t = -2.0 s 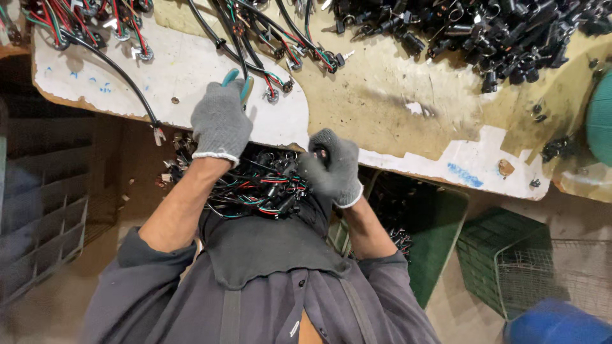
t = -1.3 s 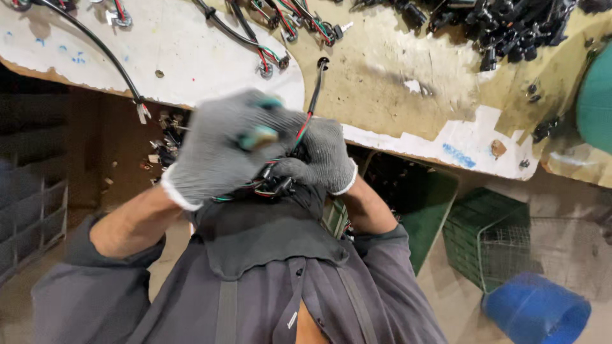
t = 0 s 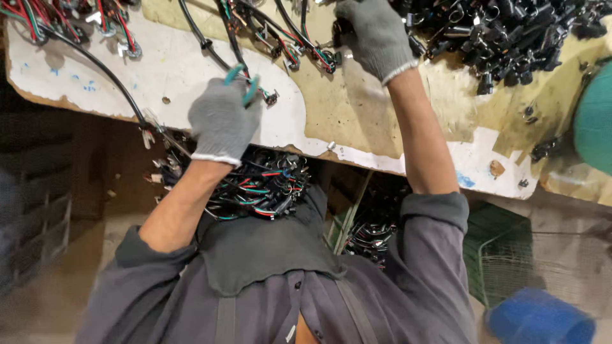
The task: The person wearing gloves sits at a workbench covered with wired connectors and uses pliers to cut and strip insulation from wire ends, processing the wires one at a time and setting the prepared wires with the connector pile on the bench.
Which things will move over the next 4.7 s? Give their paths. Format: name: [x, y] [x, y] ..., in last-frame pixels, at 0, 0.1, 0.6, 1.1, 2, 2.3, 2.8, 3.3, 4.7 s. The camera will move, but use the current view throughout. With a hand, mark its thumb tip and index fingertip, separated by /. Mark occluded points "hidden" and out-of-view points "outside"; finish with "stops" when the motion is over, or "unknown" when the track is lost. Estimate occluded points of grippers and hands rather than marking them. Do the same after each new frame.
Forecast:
teal-handled pliers: [243, 84] [255, 88] [242, 85] [256, 128] [242, 134] [255, 153] [208, 105] [178, 104] [266, 149]
black cable with colored wires: [234, 43] [238, 54] [238, 50] [263, 101] [281, 125] [293, 112] [373, 129] hidden hidden
black cable with colored wires: [216, 56] [216, 56] [216, 56] [216, 56] [216, 56] [216, 56] [216, 56] [224, 72] [329, 144]
black ignition lock barrel: [341, 31] [340, 45] [372, 68] [314, 162] [300, 182] [319, 183] [382, 186] outside [299, 184]
left hand: [258, 105]/[246, 89] [267, 110]/[248, 93] [254, 98]/[249, 84] [293, 158]/[298, 131] [282, 158]/[271, 167] [293, 168]/[282, 168] [249, 126]/[229, 128] [206, 115]/[193, 109] [292, 172]/[298, 155]
right hand: [335, 27]/[333, 6] [336, 48]/[337, 24] [402, 49]/[383, 38] [299, 177]/[307, 149] [274, 202]/[300, 178] [294, 189]/[310, 174] [357, 161]/[368, 167] [558, 66]/[568, 70] [278, 210]/[286, 158]

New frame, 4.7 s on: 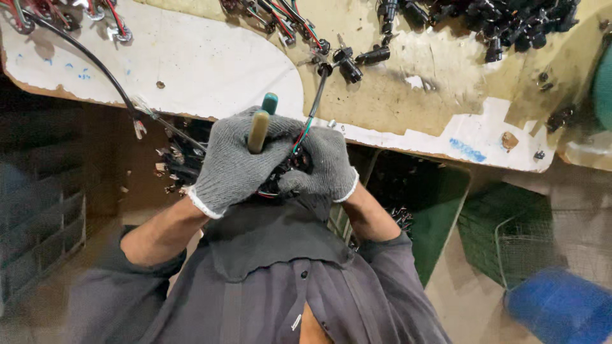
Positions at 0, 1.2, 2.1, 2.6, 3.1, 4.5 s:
teal-handled pliers: [262, 122] [323, 18] [209, 61] [230, 103] [306, 98] [257, 106]
black cable with colored wires: hidden hidden [240, 25] [303, 87] [183, 132] hidden
black ignition lock barrel: [349, 69] [349, 69] [351, 119] [305, 150] hidden hidden
black ignition lock barrel: [375, 55] [375, 55] [375, 55] [375, 55] [375, 55] [302, 143]
left hand: [290, 145]/[295, 128] [335, 32]/[312, 27] [253, 82]/[253, 66] [273, 136]/[280, 110] [331, 112]/[325, 110] [280, 135]/[278, 132]
right hand: [278, 186]/[284, 134] [288, 156]/[298, 129] [346, 119]/[338, 110] [277, 165]/[284, 139] [278, 213]/[273, 172] [280, 170]/[297, 128]

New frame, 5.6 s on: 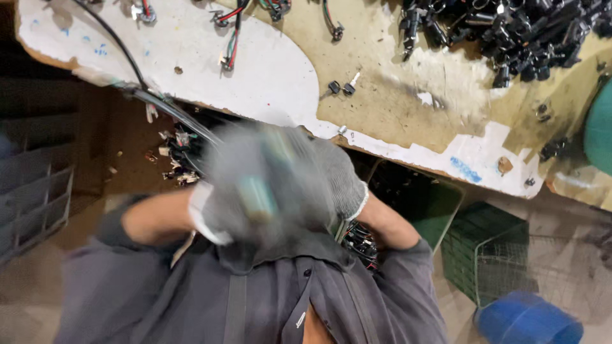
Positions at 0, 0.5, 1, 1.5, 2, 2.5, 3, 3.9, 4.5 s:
teal-handled pliers: [263, 182] [214, 51] [215, 34] [279, 111] [236, 103] [243, 157] [224, 15] [221, 16] [217, 106]
black cable with colored wires: [238, 14] [240, 19] [240, 2] [315, 76] [320, 89] [292, 91] hidden hidden hidden
black cable with colored wires: hidden hidden hidden hidden hidden hidden hidden outside [248, 48]
black ignition lock barrel: hidden hidden outside [312, 149] [310, 156] hidden hidden hidden hidden
black ignition lock barrel: hidden hidden [344, 19] [344, 19] [344, 19] [344, 19] [344, 19] [356, 48] [315, 147]
left hand: [297, 191]/[294, 154] [226, 72]/[223, 63] [230, 53]/[226, 35] [305, 137]/[313, 115] [290, 132]/[297, 120] [293, 207]/[295, 189] [249, 47]/[222, 27] [240, 39]/[239, 22] [265, 143]/[268, 115]

